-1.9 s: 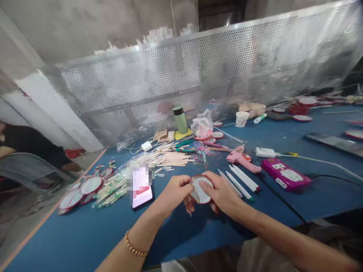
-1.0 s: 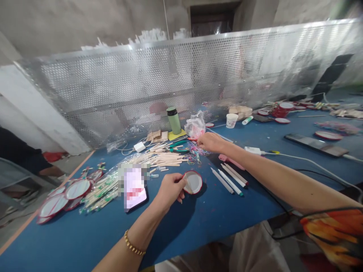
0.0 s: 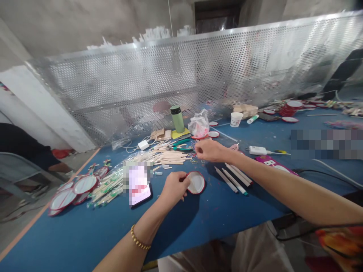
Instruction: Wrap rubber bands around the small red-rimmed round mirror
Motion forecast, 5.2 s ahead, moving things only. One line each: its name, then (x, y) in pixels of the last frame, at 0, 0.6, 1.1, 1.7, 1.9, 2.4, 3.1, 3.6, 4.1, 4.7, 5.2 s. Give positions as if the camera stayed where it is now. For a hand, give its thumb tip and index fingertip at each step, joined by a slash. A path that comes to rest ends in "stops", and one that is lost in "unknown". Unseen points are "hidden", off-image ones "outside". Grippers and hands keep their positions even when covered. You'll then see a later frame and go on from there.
small red-rimmed round mirror: (196, 183) (195, 185) (195, 185) (195, 185) (195, 185) (195, 185) (199, 176) (198, 178) (188, 169) stops
red rubber band: hidden (193, 174) (194, 177) (204, 166) (202, 170) (204, 165) (200, 173) (197, 174) (187, 169) (191, 170) (188, 167)
left hand: (190, 181)/(190, 186) (190, 172)/(191, 176) (186, 174)/(187, 178) (196, 173)/(193, 178) (196, 170)/(191, 178) (197, 197)/(193, 183) (198, 188)/(200, 164) (196, 186)/(196, 172) (188, 177)/(184, 161) (185, 165)/(186, 160) (186, 168)/(186, 176)
right hand: (200, 154)/(198, 155) (196, 175)/(196, 177) (197, 182)/(195, 181) (205, 171)/(204, 169) (201, 174)/(201, 175) (201, 167)/(192, 155) (195, 178)/(190, 170) (191, 175)/(192, 177) (190, 176)/(192, 180) (192, 173)/(190, 173) (194, 168)/(189, 173)

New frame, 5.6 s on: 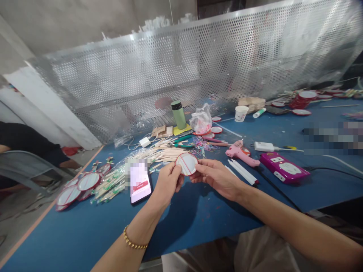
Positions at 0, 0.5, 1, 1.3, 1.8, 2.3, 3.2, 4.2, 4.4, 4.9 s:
small red-rimmed round mirror: (187, 164) (193, 170) (196, 175) (195, 176) (192, 176) (192, 176) (194, 183) (193, 183) (193, 183) (188, 171)
red rubber band: (185, 164) (191, 170) (194, 175) (195, 176) (192, 176) (192, 176) (194, 184) (191, 184) (191, 183) (186, 172)
pale blue rubber band: hidden hidden hidden hidden hidden hidden (189, 170) (203, 164) (203, 165) (202, 168)
left hand: (183, 166)/(182, 175) (187, 168)/(184, 178) (187, 173)/(188, 181) (187, 181)/(192, 176) (186, 181)/(189, 177) (188, 180)/(188, 177) (186, 172)/(186, 177) (204, 194)/(189, 179) (201, 200)/(187, 181) (189, 180)/(185, 165)
right hand: (192, 166)/(190, 170) (199, 156)/(195, 159) (213, 144)/(207, 144) (218, 132)/(217, 136) (205, 145)/(207, 141) (212, 140)/(210, 143) (189, 173)/(192, 173) (201, 180)/(190, 149) (198, 181)/(193, 147) (197, 178)/(195, 156)

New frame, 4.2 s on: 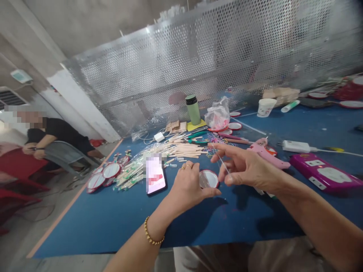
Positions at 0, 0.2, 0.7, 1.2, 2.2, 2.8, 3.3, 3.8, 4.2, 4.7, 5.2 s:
small red-rimmed round mirror: (208, 181) (208, 180) (203, 167) (213, 172) (206, 165) (196, 157) (196, 157) (195, 158) (196, 157) (199, 157) (208, 164)
red rubber band: (206, 181) (206, 180) (201, 168) (209, 171) (203, 165) (195, 157) (194, 157) (194, 158) (195, 157) (199, 158) (208, 164)
pale blue rubber band: (222, 162) (221, 163) (220, 165) (212, 169) (205, 164) hidden hidden hidden hidden hidden (209, 164)
left hand: (220, 192)/(204, 176) (216, 199)/(201, 178) (204, 177)/(200, 161) (212, 181)/(211, 163) (207, 173)/(203, 154) (196, 163)/(189, 148) (198, 164)/(191, 149) (198, 166)/(191, 150) (198, 163)/(191, 149) (199, 165)/(194, 149) (206, 174)/(205, 151)
right hand: (220, 178)/(207, 145) (216, 179)/(209, 143) (215, 176)/(211, 153) (208, 182)/(202, 164) (207, 164)/(207, 161) (211, 163)/(211, 157) (214, 168)/(210, 160) (217, 170)/(210, 161) (217, 168)/(212, 160) (214, 167)/(213, 156) (221, 167)/(215, 158)

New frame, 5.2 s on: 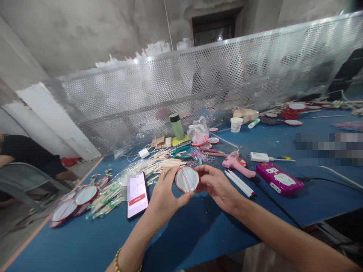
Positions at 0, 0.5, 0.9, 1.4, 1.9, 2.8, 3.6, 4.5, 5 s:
small red-rimmed round mirror: (187, 180) (191, 185) (192, 184) (192, 185) (192, 185) (193, 185) (192, 191) stops
red rubber band: (186, 180) (190, 185) (191, 184) (191, 185) (190, 185) (191, 185) (191, 192) (193, 195) (194, 193)
pale blue rubber band: (188, 180) (192, 184) (194, 184) (193, 184) (193, 184) (193, 185) hidden hidden hidden
left hand: (186, 190)/(184, 168) (188, 196)/(187, 173) (190, 195)/(189, 171) (190, 195)/(189, 173) (191, 195)/(189, 171) (181, 178)/(186, 179) (185, 188)/(182, 196) (184, 190)/(191, 191) (183, 189)/(193, 183)
right hand: (196, 182)/(192, 174) (191, 173)/(190, 178) (193, 172)/(190, 177) (193, 173)/(190, 178) (193, 173)/(191, 180) (194, 174)/(190, 180) (193, 180)/(195, 185) (199, 183)/(200, 189) (199, 182)/(202, 189)

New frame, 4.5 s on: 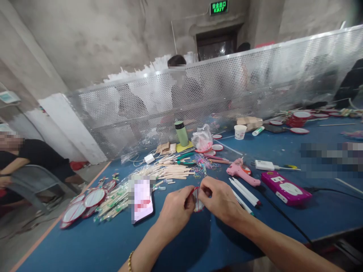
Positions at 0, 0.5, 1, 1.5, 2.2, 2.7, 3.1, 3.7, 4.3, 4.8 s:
red rubber band: (197, 200) (199, 199) (192, 198) (190, 202) (189, 201) (191, 203) (191, 201) (192, 205) (192, 205) (191, 201)
left hand: (188, 195)/(196, 197) (188, 194)/(198, 189) (187, 188)/(194, 191) (188, 189)/(193, 196) (188, 189)/(191, 197) (190, 190)/(192, 199) (189, 188)/(192, 197) (191, 191)/(193, 201) (191, 191)/(193, 201) (190, 188)/(192, 198)
right hand: (203, 189)/(205, 195) (204, 187)/(207, 195) (202, 181)/(197, 185) (198, 192)/(194, 198) (198, 195)/(195, 201) (202, 197)/(202, 201) (198, 194)/(195, 199) (202, 198)/(202, 201) (201, 197)/(203, 202) (199, 192)/(201, 198)

